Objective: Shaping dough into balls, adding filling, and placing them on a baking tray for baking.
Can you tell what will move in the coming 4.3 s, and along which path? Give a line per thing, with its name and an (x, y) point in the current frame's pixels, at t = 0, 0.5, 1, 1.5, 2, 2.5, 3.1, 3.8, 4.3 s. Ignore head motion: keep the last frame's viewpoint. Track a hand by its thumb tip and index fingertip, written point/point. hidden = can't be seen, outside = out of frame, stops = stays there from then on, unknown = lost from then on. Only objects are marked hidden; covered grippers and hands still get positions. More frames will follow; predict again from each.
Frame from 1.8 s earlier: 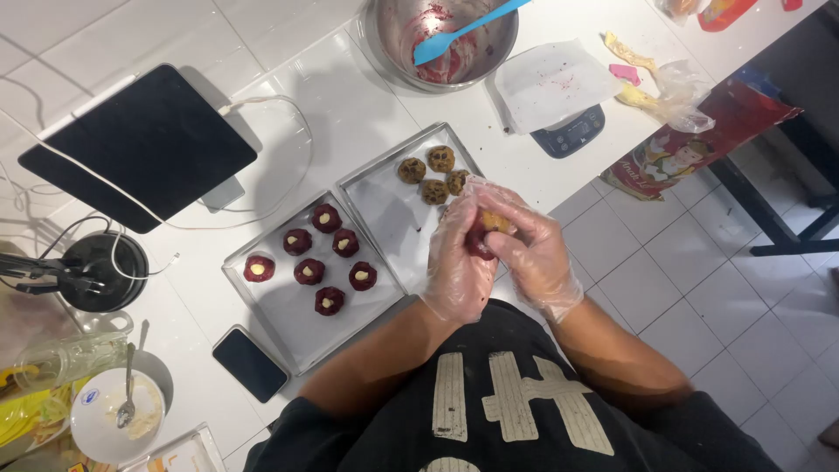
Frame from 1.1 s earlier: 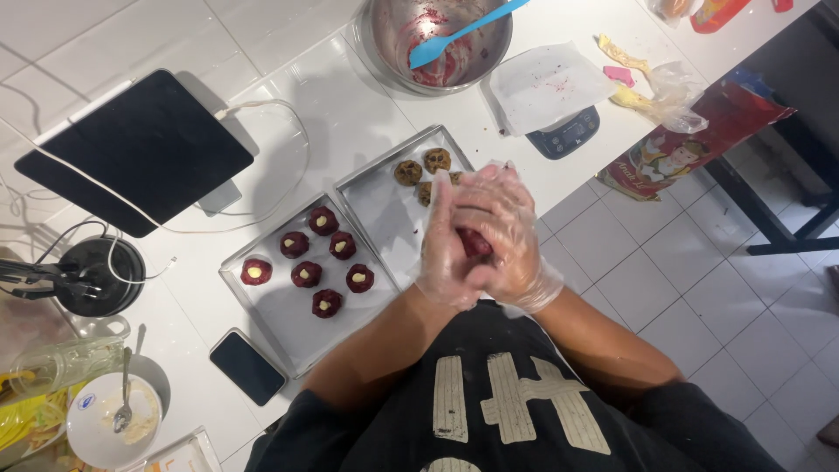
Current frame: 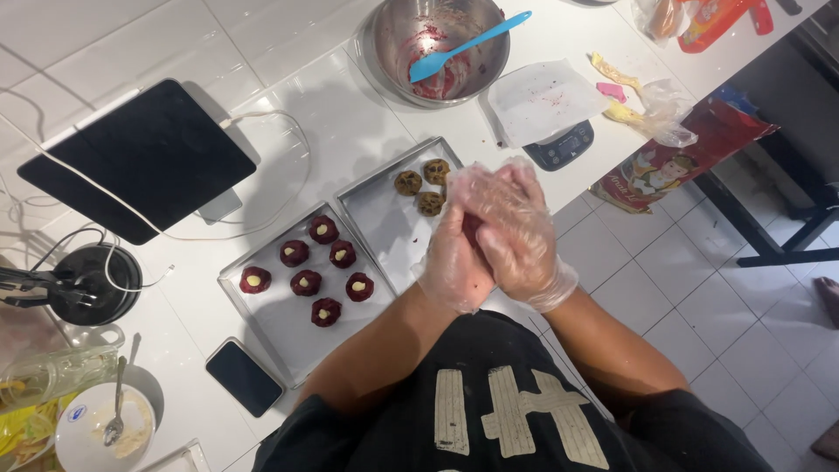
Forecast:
red and tan dough ball: (473, 229) (480, 229) (479, 232) (526, 242) (532, 228) (524, 227) (524, 227) (474, 220) (477, 214)
left hand: (462, 170)/(504, 168) (447, 176)/(498, 176) (439, 172)/(507, 159) (451, 169)/(513, 177) (436, 169)/(517, 150) (426, 165)/(507, 149) (432, 154)/(505, 155) (437, 145)/(506, 154) (445, 194)/(506, 174)
right hand: (502, 254)/(489, 202) (504, 241)/(489, 169) (496, 250)/(468, 204) (460, 197)/(499, 181) (491, 230)/(485, 205) (473, 231)/(477, 200) (472, 216)/(473, 207) (449, 284)/(461, 189) (456, 267)/(456, 178)

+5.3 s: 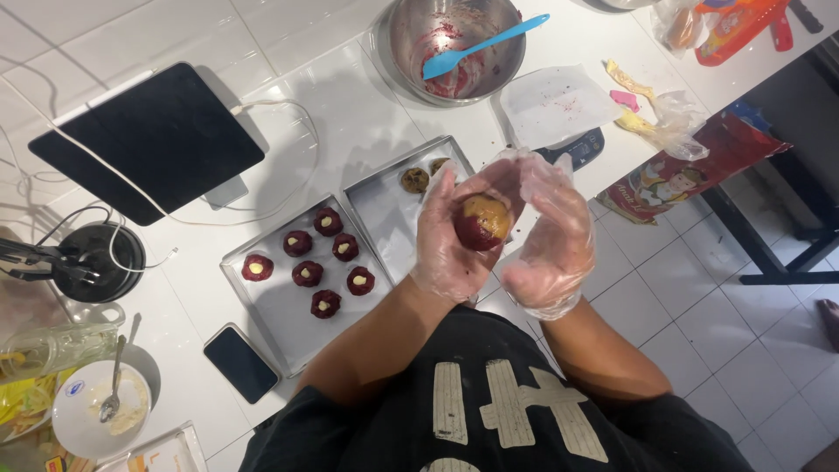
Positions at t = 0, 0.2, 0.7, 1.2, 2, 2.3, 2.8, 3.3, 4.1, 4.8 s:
red and tan dough ball: (481, 222) (501, 242) (496, 249) (491, 255) (451, 236) (457, 240) (424, 254) (439, 216) (499, 196) (492, 214)
left hand: (442, 158)/(504, 158) (451, 160)/(522, 163) (469, 178)/(509, 176) (442, 180)/(520, 192) (442, 197)/(461, 203) (434, 193)/(472, 206) (423, 222)/(436, 228) (424, 181)/(447, 183) (483, 171)/(508, 165) (452, 190)/(475, 171)
right hand: (486, 290)/(508, 192) (463, 240)/(468, 221) (459, 256)/(446, 222) (448, 269)/(461, 234) (478, 328)/(469, 230) (461, 291)/(496, 220) (522, 260)/(542, 216) (481, 220)/(474, 162) (497, 197)/(484, 187) (528, 223)/(507, 199)

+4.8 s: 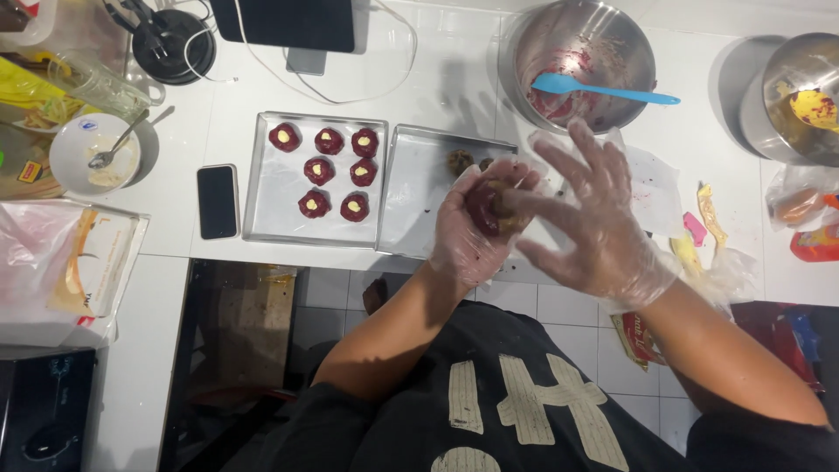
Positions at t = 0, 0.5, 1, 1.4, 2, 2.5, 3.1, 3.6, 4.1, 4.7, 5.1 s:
red and tan dough ball: (493, 207) (544, 221) (593, 227) (514, 236) (86, 294) (185, 228) (611, 230) (631, 178) hidden hidden hidden
left hand: (478, 169)/(508, 165) (535, 180)/(560, 185) (573, 192)/(635, 180) (503, 199)/(549, 182) (25, 291)/(60, 245) (210, 198)/(238, 185) (349, 154)/(398, 173) (217, 147)/(261, 149) outside outside outside
right hand: (514, 230)/(511, 194) (540, 264)/(551, 230) (752, 306)/(744, 259) (692, 267)/(662, 253) (151, 270)/(128, 187) (95, 224)/(101, 180) (599, 205)/(608, 205) (716, 213)/(737, 213) (518, 134)/(525, 128) outside outside

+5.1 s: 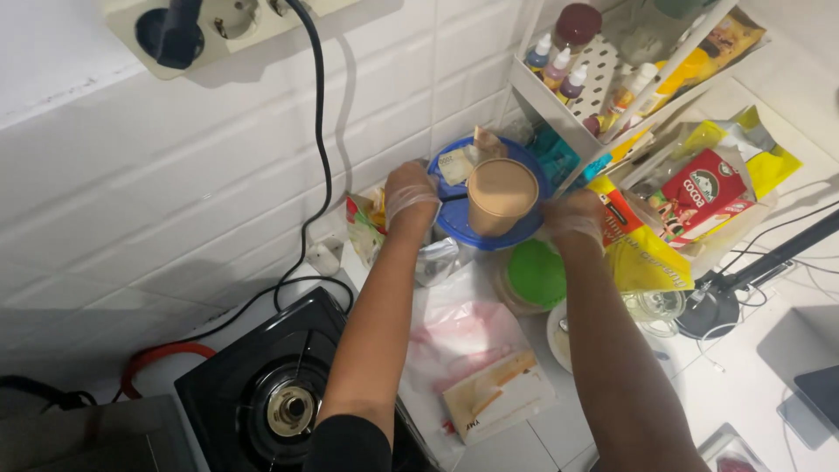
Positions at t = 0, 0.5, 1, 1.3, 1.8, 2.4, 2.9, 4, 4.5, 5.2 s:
blue plastic lid with paper cup and banknotes: (488, 191) (492, 189) (503, 234) (489, 336) (476, 361) stops
pink marshmallow bag: hidden hidden hidden hidden (468, 197) (465, 190) outside outside outside outside
left hand: (430, 179)/(423, 182) (432, 179)/(431, 172) (411, 232)/(409, 226) (421, 324)/(412, 304) (435, 344)/(420, 334) (445, 371)/(385, 286) outside outside outside outside
right hand: (552, 201)/(567, 206) (543, 205)/(552, 216) (586, 255)/(583, 256) (547, 376)/(558, 376) (520, 393)/(524, 391) (479, 192)/(491, 182) outside outside outside outside

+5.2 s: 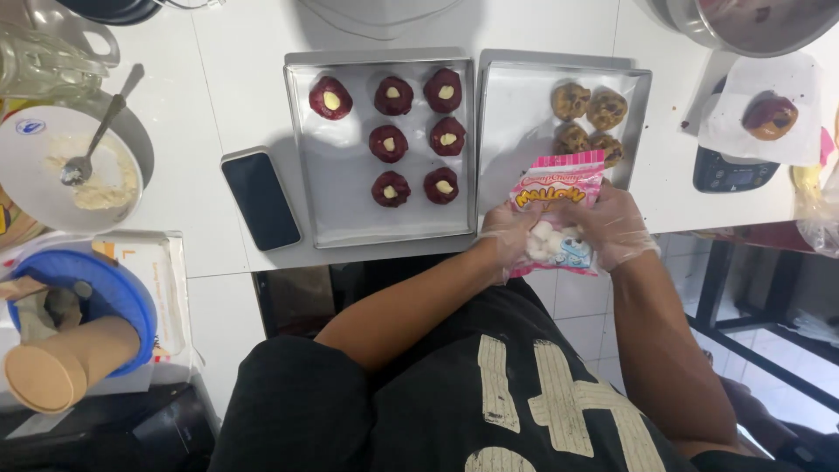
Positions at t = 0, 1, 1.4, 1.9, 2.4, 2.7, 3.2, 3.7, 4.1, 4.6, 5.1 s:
pink marshmallow bag: (556, 215) (560, 234) (559, 229) (557, 232) (536, 237) (534, 236) (546, 248) (543, 249) (535, 235) (518, 245) (521, 242)
white marshmallow: hidden hidden hidden hidden hidden hidden hidden (536, 215) (510, 161) stops
left hand: (556, 211)/(547, 211) (552, 221)/(545, 223) (562, 209)/(549, 209) (553, 214)/(539, 213) (538, 211)/(526, 208) (550, 216)/(536, 209) (542, 230)/(531, 224) (540, 241)/(516, 224) (527, 231)/(509, 224) (517, 232)/(510, 227) (515, 229)/(509, 228)
right hand: (545, 209)/(560, 206) (556, 209)/(575, 205) (547, 207)/(563, 206) (540, 212)/(561, 196) (555, 217)/(553, 212) (534, 198)/(536, 216) (534, 233)/(542, 184) (536, 208)/(540, 200) (531, 164)/(530, 156) (511, 218)/(528, 220) (521, 210)/(532, 210)

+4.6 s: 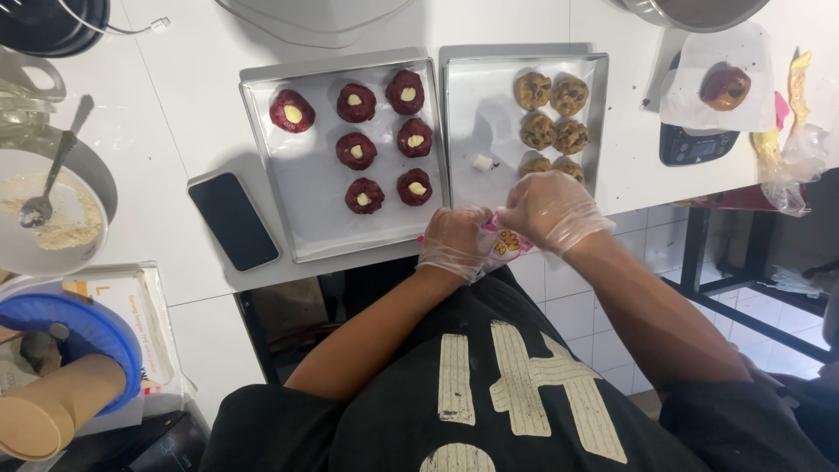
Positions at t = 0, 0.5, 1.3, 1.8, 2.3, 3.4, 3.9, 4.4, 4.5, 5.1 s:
pink marshmallow bag: (501, 241) (504, 238) (505, 242) (487, 235) (171, 235) outside outside outside outside hidden
clear plastic bag with foil packet: hidden hidden hidden outside outside outside outside outside outside (560, 247)
left hand: (499, 228)/(492, 224) (496, 226)/(491, 225) (513, 243)/(498, 220) (523, 281)/(505, 235) (124, 362)/(111, 352) outside outside outside outside (597, 315)/(590, 314)
right hand: (491, 217)/(508, 216) (500, 208)/(511, 206) (511, 228)/(499, 214) (502, 271)/(516, 274) outside/(179, 450) (107, 460)/(25, 426) (310, 368)/(226, 293) unknown

